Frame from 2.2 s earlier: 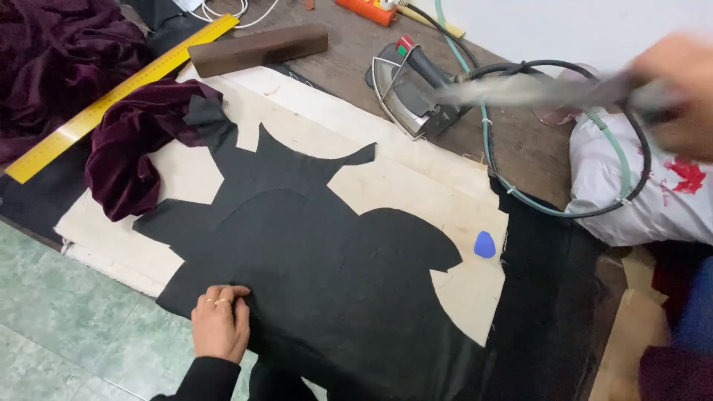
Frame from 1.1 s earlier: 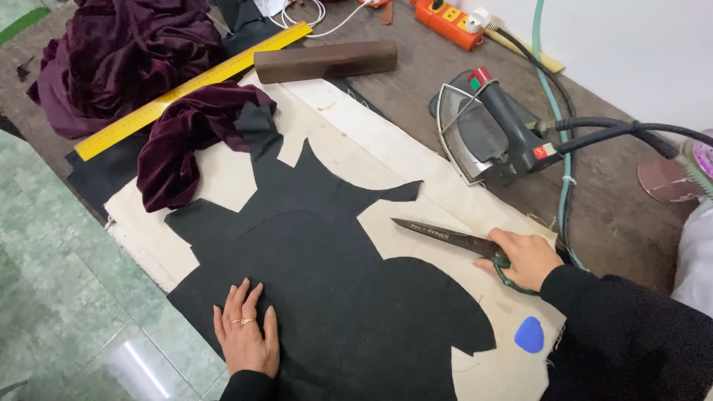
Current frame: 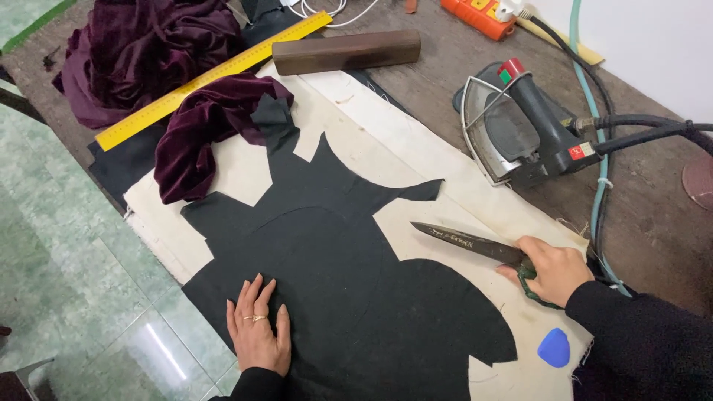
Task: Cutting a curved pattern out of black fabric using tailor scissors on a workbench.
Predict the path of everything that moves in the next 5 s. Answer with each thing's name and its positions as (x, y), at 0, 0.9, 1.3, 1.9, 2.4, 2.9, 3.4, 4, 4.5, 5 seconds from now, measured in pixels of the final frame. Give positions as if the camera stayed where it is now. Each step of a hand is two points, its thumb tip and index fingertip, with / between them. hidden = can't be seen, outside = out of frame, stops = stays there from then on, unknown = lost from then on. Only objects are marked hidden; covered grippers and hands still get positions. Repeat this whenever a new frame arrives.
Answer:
tailor scissors with green handles: (501, 253) (502, 252) (503, 252) (505, 252) (506, 253) (508, 251) (509, 252) (508, 250) (507, 246) (528, 182)
right hand: (500, 272)/(520, 251) (501, 271)/(522, 251) (502, 270)/(519, 246) (503, 272)/(521, 247) (504, 272)/(522, 249) (505, 271)/(521, 245) (505, 271)/(520, 245) (506, 270)/(522, 247) (508, 269)/(522, 245) (562, 199)/(556, 170)

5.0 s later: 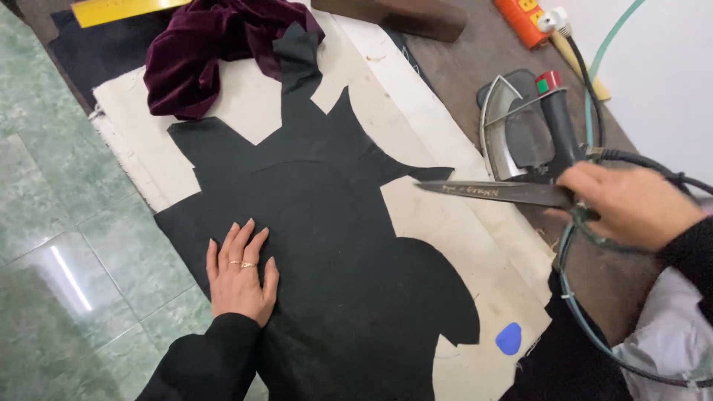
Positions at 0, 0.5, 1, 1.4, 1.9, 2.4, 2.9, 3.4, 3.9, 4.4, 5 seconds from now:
tailor scissors with green handles: (540, 195) (501, 170) (483, 170) (479, 173) (467, 176) (459, 180) (451, 186) (449, 187) (444, 189) (439, 194) (432, 205)
right hand: (568, 218)/(569, 190) (520, 188)/(527, 148) (504, 189)/(503, 151) (499, 191)/(493, 158) (488, 193)/(481, 160) (476, 198)/(467, 167) (468, 201)/(458, 173) (468, 199)/(461, 170) (462, 202)/(454, 174) (456, 207)/(448, 178) (449, 217)/(438, 190)

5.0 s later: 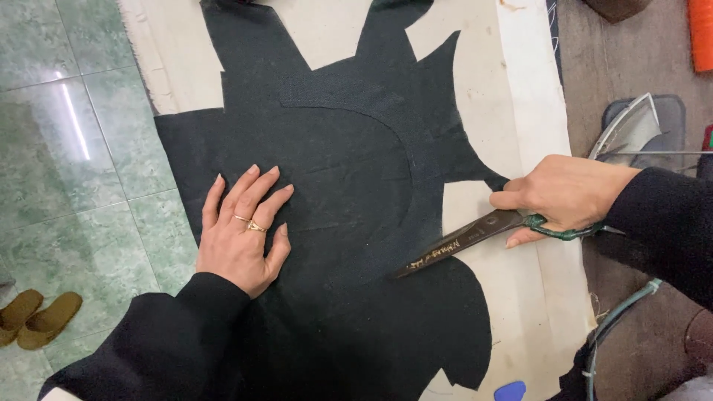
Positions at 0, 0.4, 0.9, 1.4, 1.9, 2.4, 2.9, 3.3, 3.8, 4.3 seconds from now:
tailor scissors with green handles: (492, 224) (486, 230) (478, 238) (470, 244) (464, 251) (457, 258) (467, 270) (536, 312) (498, 290) outside
black fabric piece: (335, 223) (335, 223) (335, 223) (335, 223) (335, 223) (335, 223) (335, 223) (335, 223) (335, 223) (313, 252)
left hand: (283, 224)/(290, 188) (283, 223)/(290, 189) (281, 224)/(290, 190) (281, 224)/(289, 190) (281, 224)/(288, 189) (282, 224)/(290, 188) (284, 226)/(292, 190) (283, 229)/(293, 194) (280, 224)/(286, 193) (306, 349)/(339, 336)
right hand: (509, 248)/(508, 209) (499, 254)/(507, 218) (490, 262)/(504, 225) (481, 268)/(493, 234) (473, 274)/(486, 242) (462, 283)/(473, 251) (475, 296)/(486, 261) (521, 352)/(554, 330) (475, 299)/(492, 302) outside

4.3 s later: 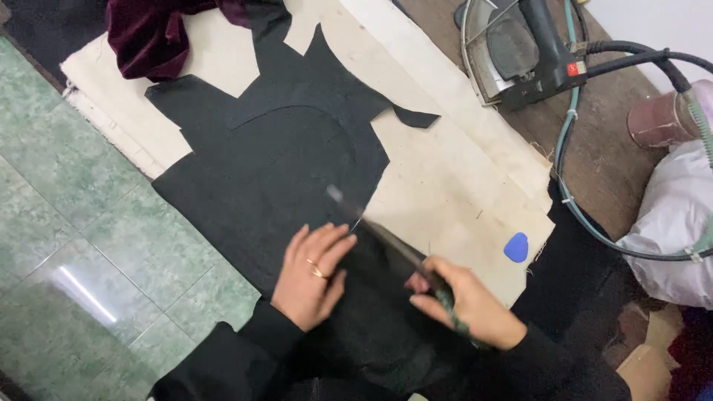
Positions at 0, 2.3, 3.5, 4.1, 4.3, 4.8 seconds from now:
tailor scissors with green handles: (418, 265) (403, 263) (441, 302) (442, 305) (444, 305) (436, 295)
left hand: (334, 264)/(346, 237) (260, 237)/(279, 234) (313, 244)/(326, 233) (368, 244)/(374, 191) (366, 246)/(373, 192) (315, 251)/(315, 242)
right hand: (413, 293)/(426, 285) (405, 261)/(417, 271) (440, 317)/(448, 329) (441, 318)/(450, 332) (442, 319)/(446, 329) (437, 309)/(441, 321)

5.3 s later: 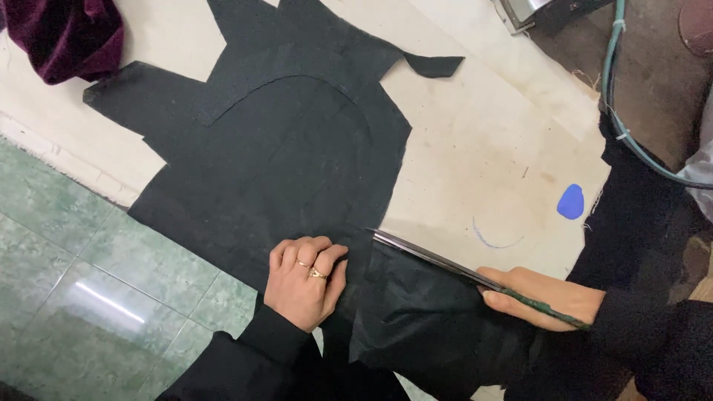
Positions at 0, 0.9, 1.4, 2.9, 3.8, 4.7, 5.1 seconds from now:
tailor scissors with green handles: (481, 280) (477, 282) (475, 281) (473, 278) (464, 274) (507, 284) (481, 322)
black fabric piece: (314, 203) (314, 203) (314, 203) (314, 203) (314, 203) (314, 203) (303, 220)
left hand: (343, 259)/(343, 249) (344, 260)/(341, 252) (343, 261)/(339, 254) (342, 259)/(338, 256) (341, 259)/(339, 256) (342, 263)/(341, 258) (338, 267)/(335, 262)
right hand: (483, 297)/(491, 305) (485, 300)/(491, 311) (475, 296)/(482, 307) (470, 293)/(478, 301) (459, 288)/(469, 299) (498, 307)/(509, 289) (465, 346)/(487, 345)

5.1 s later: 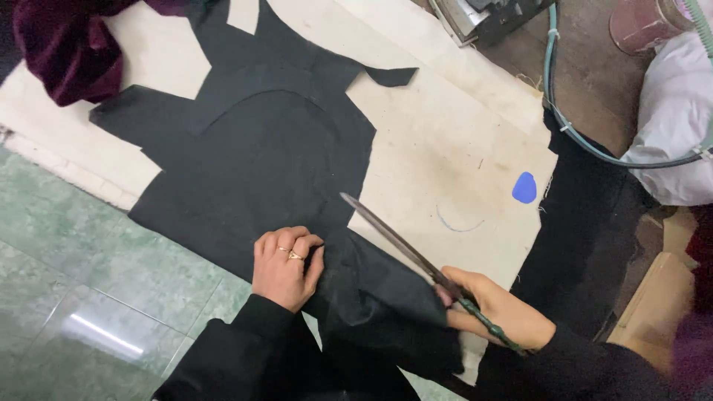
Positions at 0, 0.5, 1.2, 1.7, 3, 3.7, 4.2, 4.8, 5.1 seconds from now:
tailor scissors with green handles: (443, 282) (299, 215) (431, 226) (370, 250) (388, 235) (378, 202) (372, 201) (372, 209) (370, 209)
black fabric piece: (287, 206) (266, 199) (267, 163) (272, 161) (272, 153) stops
left hand: (321, 247)/(318, 243) (336, 329)/(286, 287) (213, 218)/(192, 247) (207, 227)/(169, 206) (277, 246)/(274, 249) (281, 255)/(276, 256) (287, 257)/(290, 258) (294, 253)/(294, 255) (294, 253)/(296, 255)
right hand: (431, 303)/(450, 301) (285, 267)/(318, 250) (420, 244)/(431, 253) (339, 257)/(343, 265) (362, 236)/(367, 245) (349, 201)/(350, 204) (347, 198)/(348, 201) (347, 214)/(363, 217) (346, 215)/(362, 215)

